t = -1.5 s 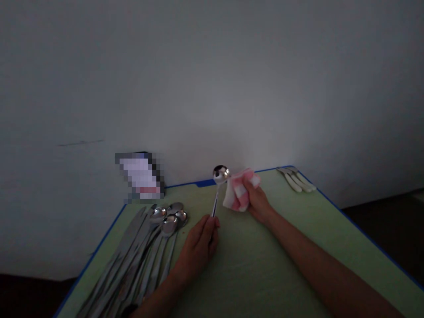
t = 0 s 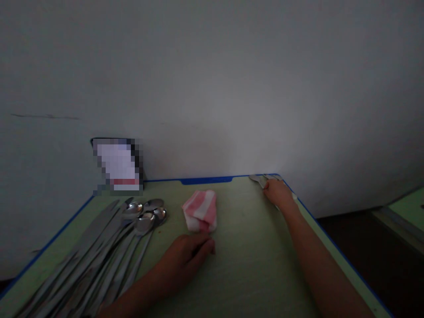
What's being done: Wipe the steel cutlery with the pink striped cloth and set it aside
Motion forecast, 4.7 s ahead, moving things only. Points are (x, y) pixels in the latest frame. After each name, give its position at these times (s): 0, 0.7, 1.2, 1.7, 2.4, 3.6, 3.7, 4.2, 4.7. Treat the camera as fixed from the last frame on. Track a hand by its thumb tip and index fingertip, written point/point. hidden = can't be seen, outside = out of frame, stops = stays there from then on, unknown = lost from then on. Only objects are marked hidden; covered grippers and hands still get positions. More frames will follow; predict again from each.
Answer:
steel soup spoon: (127, 256) (127, 256) (127, 256) (127, 256) (127, 256) (151, 271) (154, 269) (159, 256) (159, 256)
left hand: (213, 244)/(212, 258) (214, 246)/(208, 264) (215, 247)/(206, 265) (215, 247)/(205, 266) (212, 248)/(208, 262) (157, 258)/(155, 259) (160, 255)/(155, 258) (124, 232)/(111, 231) (127, 238)/(140, 226)
right hand: (265, 188)/(264, 188) (270, 190)/(272, 188) (270, 188)/(273, 187) (269, 188)/(272, 188) (223, 199)/(225, 200) (202, 215)/(204, 215) (203, 213)/(206, 214) stops

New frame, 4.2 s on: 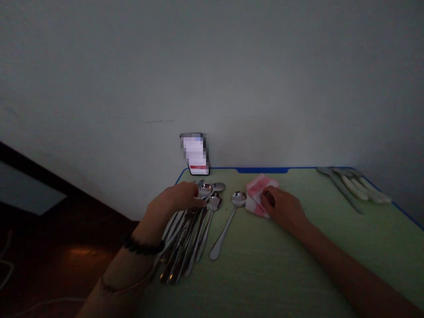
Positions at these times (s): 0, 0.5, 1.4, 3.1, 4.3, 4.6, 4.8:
pink and white striped cloth: (260, 195) (260, 195) (261, 195) (261, 195) (279, 174) (279, 176) (278, 178)
steel soup spoon: (227, 226) (227, 226) (227, 226) (227, 226) (248, 241) (248, 238) (252, 236)
steel soup spoon: (202, 231) (205, 230) (211, 229) stops
left hand: (203, 202)/(195, 200) (205, 207)/(211, 200) (208, 210)/(211, 204) (208, 204)/(191, 213) (265, 215)/(263, 228) (263, 216)/(265, 224) (262, 212)/(264, 218)
right hand: (263, 197)/(265, 199) (263, 198)/(264, 198) (263, 198)/(264, 197) (264, 198)/(266, 199) (292, 182)/(283, 181) (295, 174)/(282, 172) (287, 184)/(278, 176)

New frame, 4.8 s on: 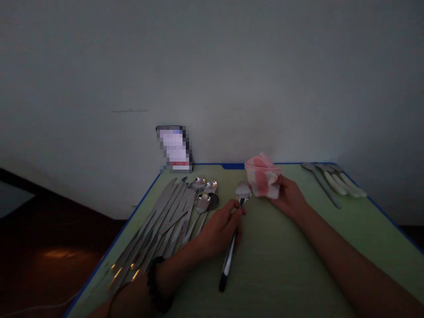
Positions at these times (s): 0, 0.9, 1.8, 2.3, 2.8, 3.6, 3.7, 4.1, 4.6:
pink and white striped cloth: (262, 176) (261, 178) (258, 174) (251, 178) (254, 187) (249, 186) (249, 188) (248, 194) (272, 185)
steel soup spoon: (234, 236) (234, 225) (236, 222) (232, 217) (233, 221) (233, 226) (232, 226) (234, 230) (250, 217)
left hand: (243, 212)/(246, 218) (240, 208)/(238, 202) (246, 213)/(244, 216) (242, 206)/(242, 212) (246, 212)/(245, 220) (248, 212)/(245, 222) (249, 213)/(246, 223) (251, 218)/(249, 229) (253, 225)/(253, 232)
right hand: (271, 181)/(262, 173) (265, 182)/(265, 175) (271, 180)/(270, 181) (281, 178)/(269, 176) (256, 188)/(251, 186) (263, 184)/(260, 182) (265, 184)/(261, 182) (253, 192)/(249, 189) (279, 178)/(270, 188)

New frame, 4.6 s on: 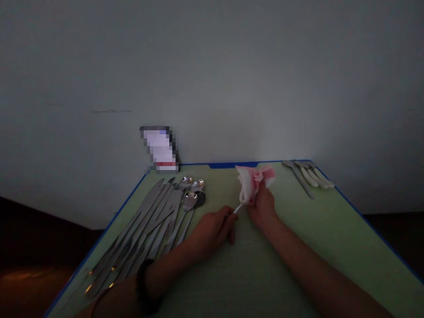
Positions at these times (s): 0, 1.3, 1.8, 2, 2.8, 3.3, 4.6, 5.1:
pink and white striped cloth: (253, 181) (255, 178) (250, 179) (252, 177) (255, 177) (255, 171) (251, 174) (250, 173)
steel soup spoon: (235, 212) (236, 202) (237, 209) (238, 207) (238, 206) (236, 200) (237, 206) (236, 206)
left hand: (236, 218)/(237, 225) (234, 210)/(236, 215) (236, 217)/(236, 220) (237, 214)/(237, 218) (236, 214)/(237, 220) (233, 208)/(236, 215) (235, 212)/(237, 217) (236, 214)/(236, 216)
right hand: (259, 174)/(252, 183) (265, 168)/(259, 169) (254, 173)/(252, 174) (259, 170)/(255, 172) (259, 171)/(259, 170) (270, 168)/(264, 163) (264, 171)/(259, 164) (256, 171)/(254, 170)

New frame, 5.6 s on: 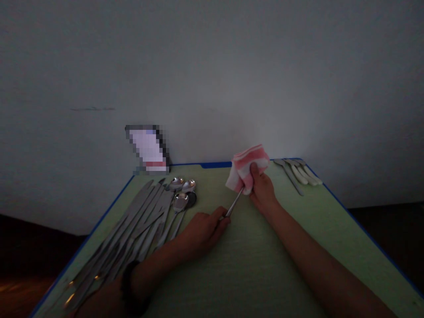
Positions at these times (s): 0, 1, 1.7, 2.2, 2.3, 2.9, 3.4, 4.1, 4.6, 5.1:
pink and white striped cloth: (247, 168) (250, 170) (250, 171) (229, 183) (228, 185) (227, 183) (219, 185) (238, 177) (229, 182) (238, 178)
steel soup spoon: (231, 208) (234, 208) (236, 209) (230, 195) (229, 194) (229, 194) (228, 182) (232, 206) (226, 201) (226, 217)
left hand: (228, 221)/(227, 222) (229, 226)/(233, 221) (232, 233)/(225, 240) (228, 221)/(221, 229) (229, 225)/(220, 230) (228, 223)/(220, 234) (221, 207)/(217, 221) (227, 222)/(218, 234) (224, 217)/(228, 208) (224, 230)/(219, 233)
right hand: (252, 167)/(245, 171) (257, 169)/(250, 173) (255, 169)/(250, 171) (236, 178)/(228, 181) (234, 179)/(227, 184) (234, 178)/(227, 183) (221, 192)/(219, 192) (239, 176)/(236, 178) (232, 181)/(229, 182) (241, 174)/(238, 173)

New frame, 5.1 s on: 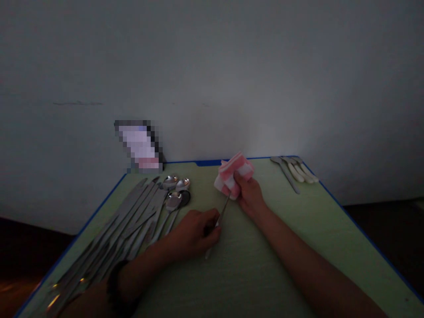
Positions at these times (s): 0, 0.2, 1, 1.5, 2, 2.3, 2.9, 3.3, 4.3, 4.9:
pink and white striped cloth: (234, 176) (241, 171) (228, 179) (233, 175) (245, 167) (254, 158) (232, 179) (242, 164) (231, 181) (245, 173)
steel soup spoon: (221, 216) (222, 218) (222, 212) (221, 208) (226, 205) (230, 198) (221, 206) (225, 200) (221, 206) (226, 207)
left hand: (219, 229)/(214, 232) (218, 234)/(213, 236) (222, 226)/(220, 228) (220, 217)/(221, 226) (222, 218)/(223, 223) (220, 213)/(224, 221) (218, 211)/(221, 218) (220, 212)/(221, 221) (220, 212)/(223, 217) (224, 216)/(221, 224)
right hand: (237, 172)/(234, 170) (243, 168)/(241, 166) (234, 174)/(228, 179) (239, 171)/(232, 178) (250, 165)/(244, 176) (256, 159)/(252, 176) (239, 175)/(228, 184) (245, 164)/(244, 176) (238, 177)/(228, 189) (249, 172)/(247, 183)

